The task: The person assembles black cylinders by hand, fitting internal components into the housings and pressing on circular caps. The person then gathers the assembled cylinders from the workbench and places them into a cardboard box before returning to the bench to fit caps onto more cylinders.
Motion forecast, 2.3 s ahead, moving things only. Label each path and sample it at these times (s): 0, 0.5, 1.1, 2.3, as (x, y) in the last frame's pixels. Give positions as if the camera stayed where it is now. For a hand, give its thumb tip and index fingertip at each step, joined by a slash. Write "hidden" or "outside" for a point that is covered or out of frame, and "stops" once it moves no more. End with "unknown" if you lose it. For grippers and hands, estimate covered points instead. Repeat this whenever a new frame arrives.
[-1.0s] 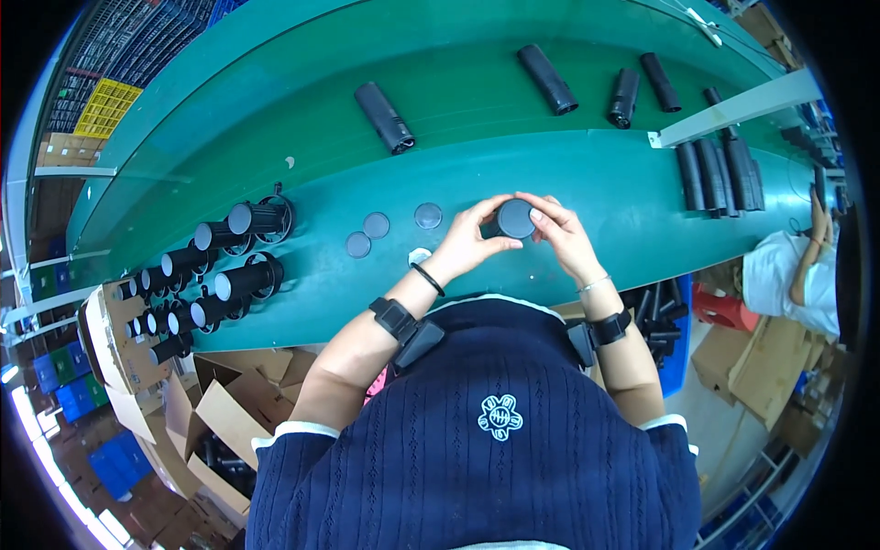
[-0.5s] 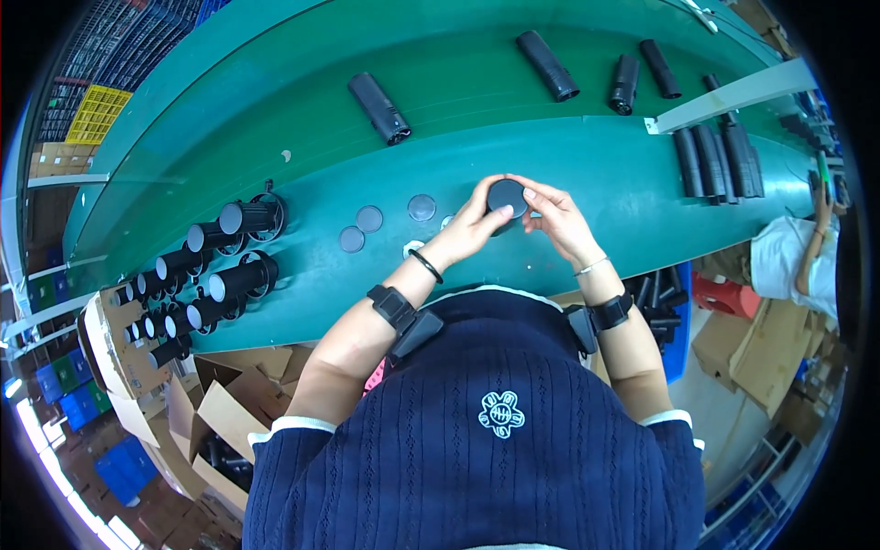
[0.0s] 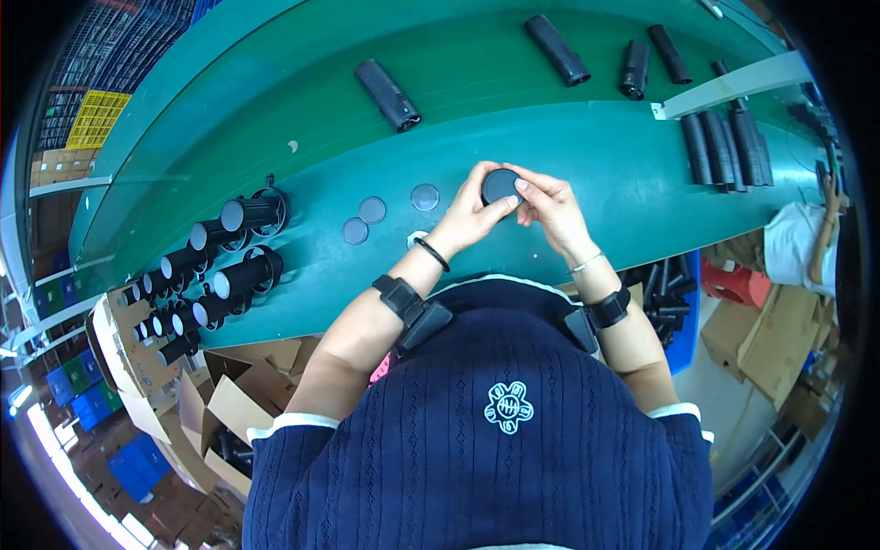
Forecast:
black cylinder with round cap: (500, 190) (465, 211) (506, 58) (533, 45)
left hand: (513, 200)/(506, 174) (414, 174)/(449, 185) (370, 283)/(384, 269) (252, 295)/(221, 271)
right hand: (519, 185)/(505, 170) (507, 245)/(500, 187) (520, 84)/(531, 54) (262, 250)/(223, 224)

